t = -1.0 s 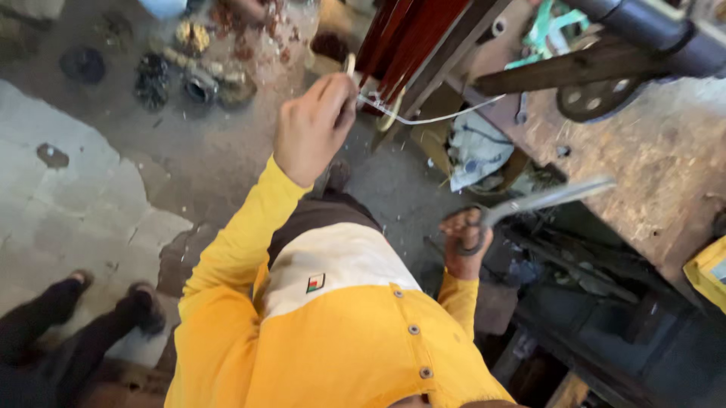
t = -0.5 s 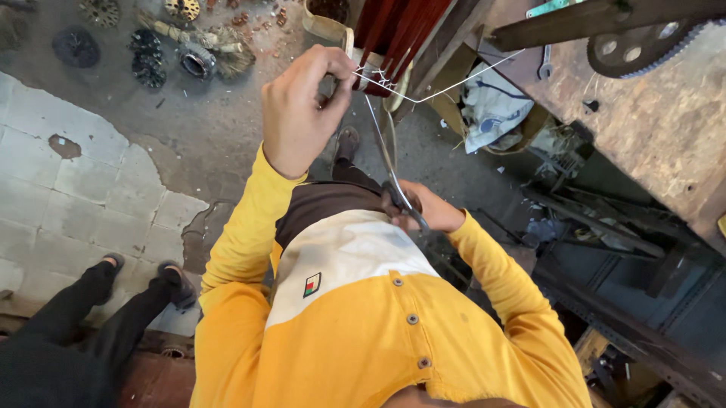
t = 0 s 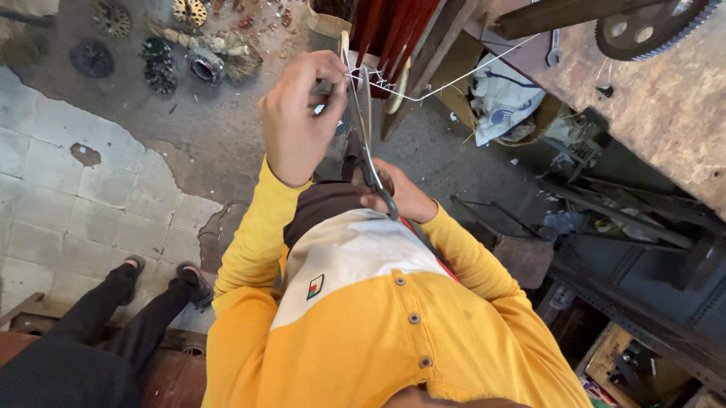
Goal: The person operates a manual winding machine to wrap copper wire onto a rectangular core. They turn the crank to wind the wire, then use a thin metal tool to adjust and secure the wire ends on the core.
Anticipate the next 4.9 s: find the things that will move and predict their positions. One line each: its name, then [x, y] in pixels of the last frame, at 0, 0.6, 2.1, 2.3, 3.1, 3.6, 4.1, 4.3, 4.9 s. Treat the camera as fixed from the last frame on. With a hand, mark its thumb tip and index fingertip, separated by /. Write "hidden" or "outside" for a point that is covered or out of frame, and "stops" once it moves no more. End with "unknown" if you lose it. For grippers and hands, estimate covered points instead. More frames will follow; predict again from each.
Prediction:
large metal scissors: [365, 153] [357, 105] [619, 120] [636, 81] [637, 55] stops
white tying string: [454, 82] [464, 78] [523, 90] [538, 81] [567, 51] [540, 43] stops
winding arm with copper wire coil: [394, 34] [394, 34] [394, 34] [394, 34] [394, 34] [394, 34] [394, 34] [394, 34] [436, 49]
left hand: [345, 81]/[335, 75] [351, 80]/[337, 77] [598, 205]/[601, 190] [667, 153]/[691, 135] [544, 122]/[542, 117] [468, 177]/[467, 166] [315, 56]/[302, 53] [344, 66]/[343, 63] [397, 62]/[399, 22]
right hand: [363, 202]/[359, 182] [345, 168]/[343, 141] [577, 145]/[610, 138] [604, 111]/[628, 107] [642, 96]/[631, 97] [703, 42]/outside [416, 152]/[413, 143] [398, 127]/[411, 86] [419, 126]/[422, 75]

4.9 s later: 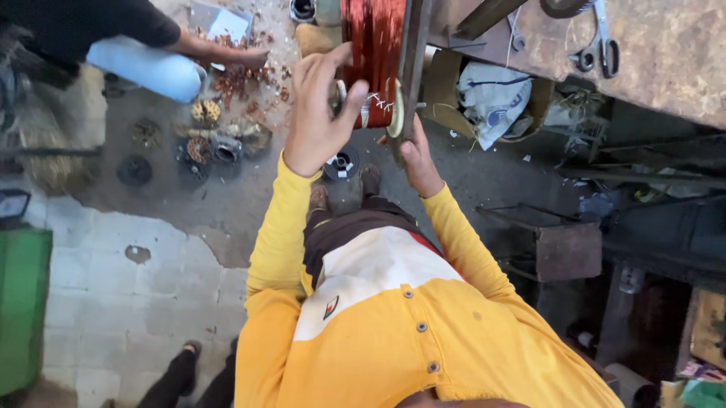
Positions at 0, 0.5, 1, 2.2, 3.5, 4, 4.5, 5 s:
winding arm with copper wire coil: [378, 54] [388, 42] [378, 78] [364, 66] [365, 21] [348, 66] [364, 85] [383, 73]
left hand: [362, 89]/[353, 53] [377, 86]/[368, 74] [363, 92]/[346, 85] [367, 105]/[336, 48] [380, 77]/[345, 38] [340, 121]/[292, 92] [348, 193]/[353, 191] [361, 197]/[363, 197]
right hand: [405, 143]/[397, 99] [403, 138]/[397, 94] [396, 145]/[389, 102] [398, 143]/[389, 98] [421, 109]/[402, 84] [419, 120]/[402, 90] [411, 135]/[382, 113] [355, 195]/[348, 190]

